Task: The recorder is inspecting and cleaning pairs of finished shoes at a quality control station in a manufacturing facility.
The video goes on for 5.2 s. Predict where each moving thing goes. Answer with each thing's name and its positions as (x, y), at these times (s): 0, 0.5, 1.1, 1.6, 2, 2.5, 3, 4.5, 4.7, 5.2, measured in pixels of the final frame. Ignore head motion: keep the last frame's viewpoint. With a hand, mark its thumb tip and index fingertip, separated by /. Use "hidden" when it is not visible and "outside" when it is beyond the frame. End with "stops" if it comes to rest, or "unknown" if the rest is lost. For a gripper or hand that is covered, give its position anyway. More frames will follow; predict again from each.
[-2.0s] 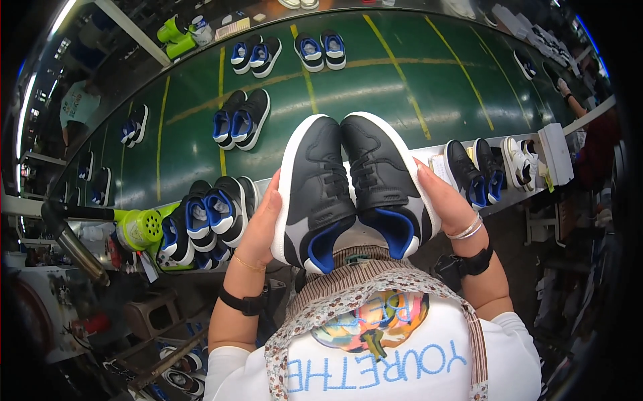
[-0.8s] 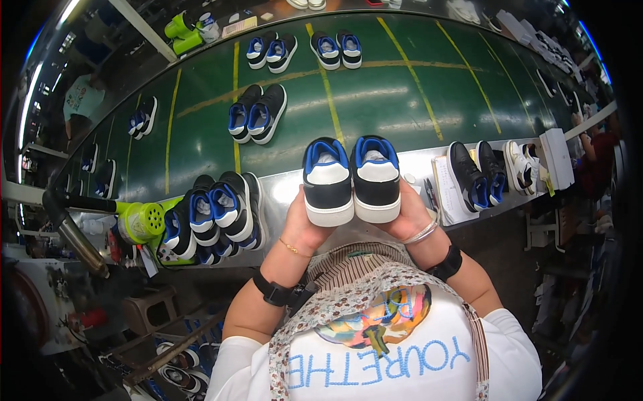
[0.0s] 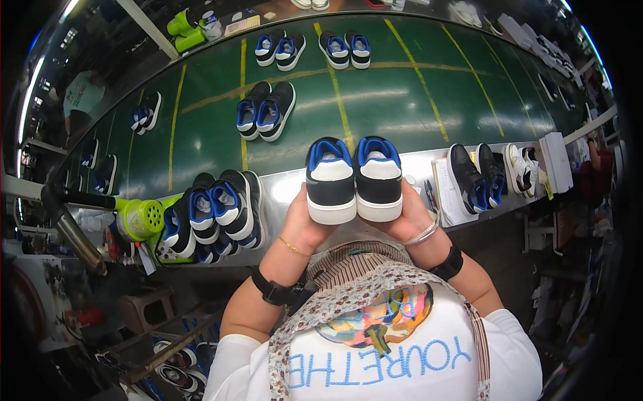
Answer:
black sneaker with blue lining: (331, 179) (331, 179) (314, 195) (288, 177) stops
black sneaker with blue lining: (378, 177) (369, 181) (358, 185) (349, 215) (314, 195) (324, 182) (314, 182) (302, 197) (317, 201) (361, 187)
small white cleaning pad: hidden hidden (417, 188) (394, 192) (403, 195) (402, 173) (355, 180) (355, 166) (344, 157) (372, 180)
left hand: (317, 177)/(335, 170) (317, 177)/(336, 169) (306, 203)/(294, 181) (363, 223)/(353, 196) (307, 196)/(303, 183) (324, 199)/(315, 181) (330, 208)/(314, 192) (337, 217)/(324, 218) (340, 228)/(329, 225) (369, 232)/(370, 220)

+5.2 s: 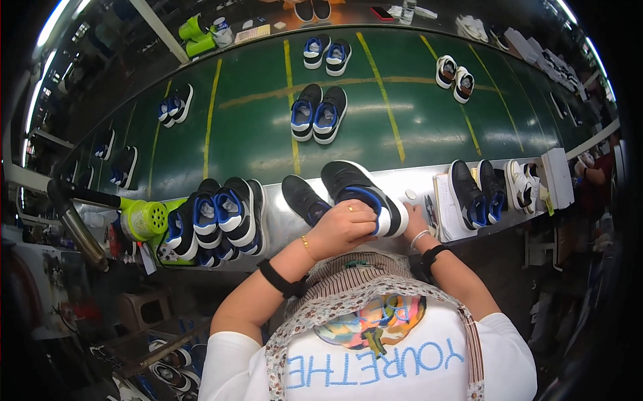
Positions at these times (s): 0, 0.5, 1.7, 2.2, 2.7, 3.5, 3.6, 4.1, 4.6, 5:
black sneaker with blue lining: (304, 199) (310, 203) (362, 140) (402, 62) (422, 78) stops
black sneaker with blue lining: (364, 197) (348, 200) (350, 190) (426, 57) (441, 76) stops
black sneaker with blue lining: (305, 111) (305, 111) (305, 111) (305, 111) (313, 87) (331, 195) (328, 196) (318, 179) (307, 167) (314, 185)
black sneaker with blue lining: (330, 114) (330, 114) (330, 114) (330, 114) (345, 85) (362, 190) (359, 191) (377, 174) (368, 158) (382, 181)
small white cleaning pad: (379, 190) (404, 214) (404, 214) (404, 214) (404, 214) (404, 214) (404, 214) hidden hidden hidden
left hand: (372, 240)/(373, 229) (331, 241)/(331, 230) (301, 257)/(294, 234) (304, 269)/(296, 238) (305, 270)/(298, 239) (341, 223)/(320, 199) (338, 222)/(320, 201) (318, 212)/(322, 188) (312, 207)/(317, 184) (318, 216)/(322, 188)
right hand: (397, 217)/(403, 207) (364, 242)/(355, 225) (438, 171)/(393, 160) (422, 110)/(420, 82) (330, 133)/(337, 125) (379, 215)/(388, 195) (376, 212)/(383, 190) (390, 201)/(377, 185) (389, 195)/(372, 180) (393, 203)/(379, 186)

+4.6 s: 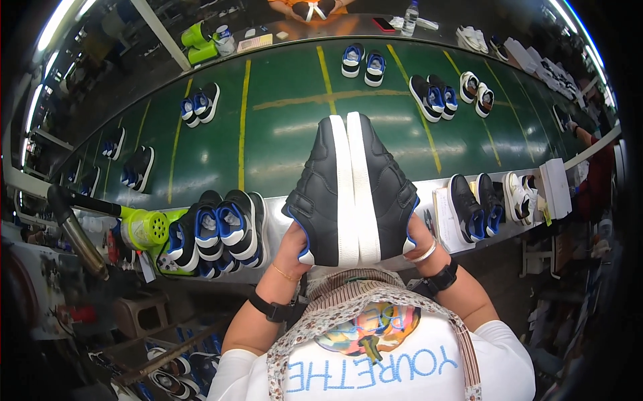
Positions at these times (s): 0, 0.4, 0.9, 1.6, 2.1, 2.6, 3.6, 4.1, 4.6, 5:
black sneaker with blue lining: (321, 192) (327, 202) (323, 198) (321, 200) (324, 208) (319, 223) (317, 224) (319, 224) (322, 216) (321, 216)
black sneaker with blue lining: (381, 189) (391, 204) (387, 198) (387, 200) (385, 215) (387, 225) (381, 226) (382, 226) (385, 220) (378, 221)
left hand: (317, 224)/(322, 202) (324, 233)/(327, 206) (320, 228)/(323, 201) (317, 235)/(320, 205) (297, 220)/(302, 189) (283, 229)/(334, 209) (279, 230)/(317, 215) (281, 231)/(309, 211) (291, 230)/(302, 205) (298, 234)/(301, 200)
right hand: (390, 214)/(375, 199) (395, 221)/(381, 205) (395, 219)/(381, 201) (396, 224)/(383, 207) (419, 200)/(389, 183) (409, 210)/(375, 196) (403, 220)/(383, 198) (404, 222)/(386, 197) (404, 224)/(396, 192) (401, 224)/(398, 187)

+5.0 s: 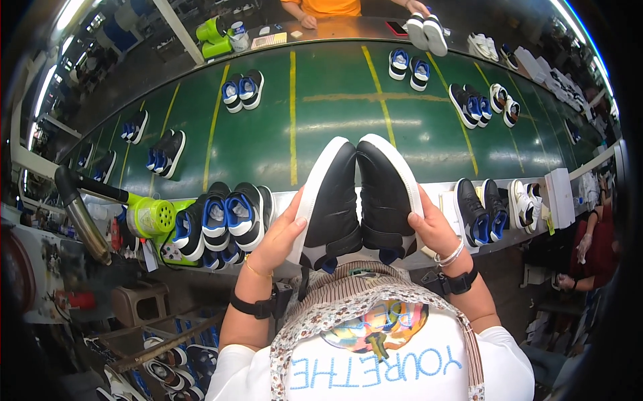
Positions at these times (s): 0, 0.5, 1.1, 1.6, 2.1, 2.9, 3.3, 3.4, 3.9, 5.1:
black sneaker with blue lining: (328, 205) (324, 211) (321, 203) (332, 192) (341, 193) (322, 207) stops
black sneaker with blue lining: (387, 198) (389, 204) (397, 197) (384, 195) (385, 195) (385, 208) (377, 208) (372, 214) (309, 210) (317, 287)
beige rubber eraser block: hidden hidden hidden hidden hidden hidden (433, 242) (433, 242) (422, 239) (380, 259)
left hand: (303, 220)/(309, 188) (308, 211)/(310, 183) (297, 186)/(323, 178) (316, 193)/(333, 184) (323, 193)/(340, 185) (387, 233)/(384, 198) (342, 156)/(360, 154) (326, 150)/(323, 149) (305, 158)/(308, 150) (352, 275)/(358, 240)
right hand: (408, 216)/(406, 180) (412, 198)/(403, 176) (418, 182)/(393, 181) (394, 187)/(377, 183) (397, 187)/(377, 181) (394, 189)/(371, 188) (385, 198)/(371, 196) (387, 197)/(365, 197) (423, 238)/(423, 229) (366, 260)/(369, 238)

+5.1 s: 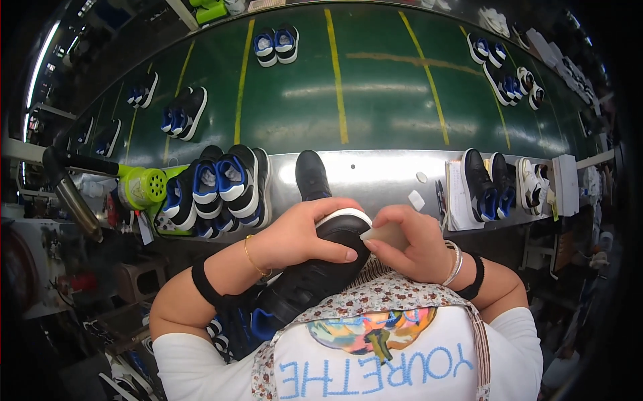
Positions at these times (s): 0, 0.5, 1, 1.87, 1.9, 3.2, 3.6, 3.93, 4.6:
black sneaker with blue lining: (311, 269) (315, 268) (317, 268) (319, 275) (318, 275) (319, 264) (318, 262) (305, 221) (333, 159)
beige rubber eraser block: (386, 237) (372, 216) (393, 243) (375, 219) (381, 230) (378, 170) (399, 186) (407, 180) (411, 186)
left hand: (354, 257)/(361, 213) (359, 257)/(367, 214) (356, 261)/(366, 222) (361, 270)/(371, 229) (361, 272)/(371, 231) (356, 261)/(369, 217) (354, 254)/(363, 209) (323, 203)/(329, 143) (283, 109)/(282, 98)
right hand: (371, 239)/(375, 213) (363, 231)/(368, 204) (377, 254)/(381, 228) (366, 238)/(366, 209) (370, 243)/(369, 215) (363, 178)/(370, 152) (377, 195)/(382, 168) (399, 180)/(405, 166) (358, 207)/(364, 145)

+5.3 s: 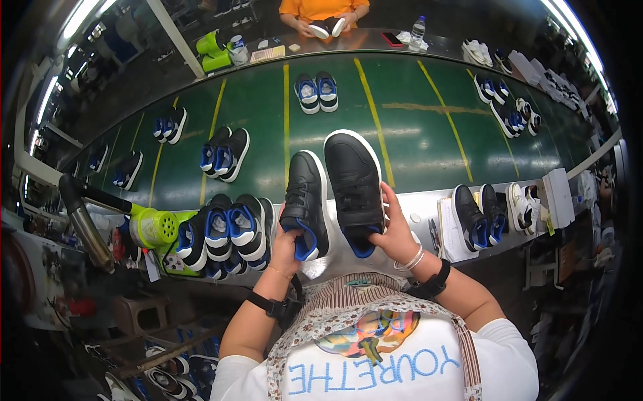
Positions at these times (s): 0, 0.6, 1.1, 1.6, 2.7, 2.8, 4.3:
black sneaker with blue lining: (304, 205) (317, 213) (321, 223) (314, 218) (323, 210) stops
black sneaker with blue lining: (356, 190) (385, 213) (392, 220) (379, 218) (389, 208) stops
left hand: (303, 233)/(297, 210) (279, 224)/(332, 205) (279, 239)/(328, 216) (271, 236)/(308, 212) (288, 219)/(296, 196) (288, 219)/(295, 196) (296, 217)/(301, 191)
right hand: (368, 235)/(382, 186) (426, 206)/(363, 207) (426, 214)/(371, 219) (419, 213)/(382, 216) (423, 199)/(399, 195) (424, 199)/(399, 195) (418, 198)/(400, 188)

